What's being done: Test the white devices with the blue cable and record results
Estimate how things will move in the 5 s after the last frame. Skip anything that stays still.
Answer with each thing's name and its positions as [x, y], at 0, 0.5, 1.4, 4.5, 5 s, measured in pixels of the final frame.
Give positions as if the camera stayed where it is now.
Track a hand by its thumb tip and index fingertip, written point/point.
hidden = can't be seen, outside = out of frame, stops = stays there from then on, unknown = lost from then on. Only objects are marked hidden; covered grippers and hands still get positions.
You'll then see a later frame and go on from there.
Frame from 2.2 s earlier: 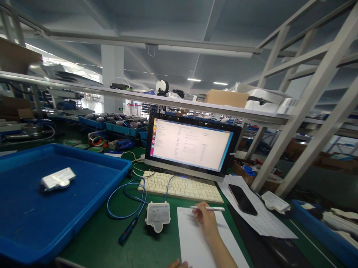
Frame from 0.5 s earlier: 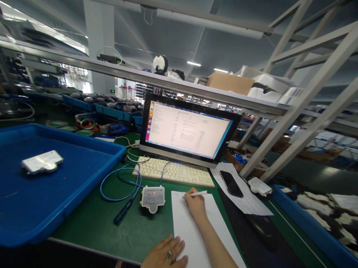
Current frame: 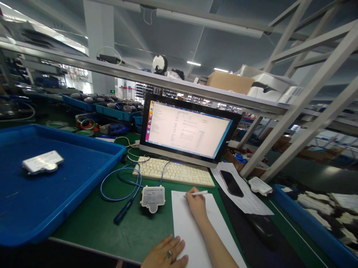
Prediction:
white pen: [196, 194] [196, 193] [197, 193] [217, 207] [217, 207]

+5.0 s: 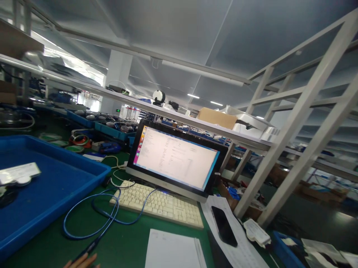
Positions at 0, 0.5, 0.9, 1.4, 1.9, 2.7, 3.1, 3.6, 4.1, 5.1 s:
white device with clear lid: hidden [170, 241] [123, 253] [126, 251] [123, 240] stops

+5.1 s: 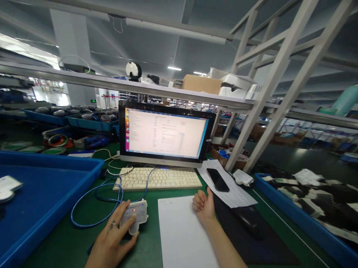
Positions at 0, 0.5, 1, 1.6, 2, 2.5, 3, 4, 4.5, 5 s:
blue cable with probe: [101, 208] [101, 208] [101, 208] [101, 208] [101, 208] [101, 208] [101, 208] [107, 190] [108, 193] [108, 193]
left hand: [134, 230]/[137, 215] [134, 231]/[137, 214] [134, 231]/[136, 215] [134, 230]/[136, 214] [134, 229]/[137, 215] [131, 232]/[131, 207] [96, 239]/[103, 229] [128, 213]/[126, 202] [127, 216]/[128, 204] [127, 218]/[129, 205]
right hand: [206, 185]/[204, 200] [206, 185]/[204, 200] [206, 185]/[204, 200] [206, 185]/[204, 200] [206, 186]/[204, 200] [206, 186]/[204, 200] [205, 186]/[204, 200] [240, 196]/[240, 204] [237, 214]/[236, 203] [236, 214]/[233, 206]

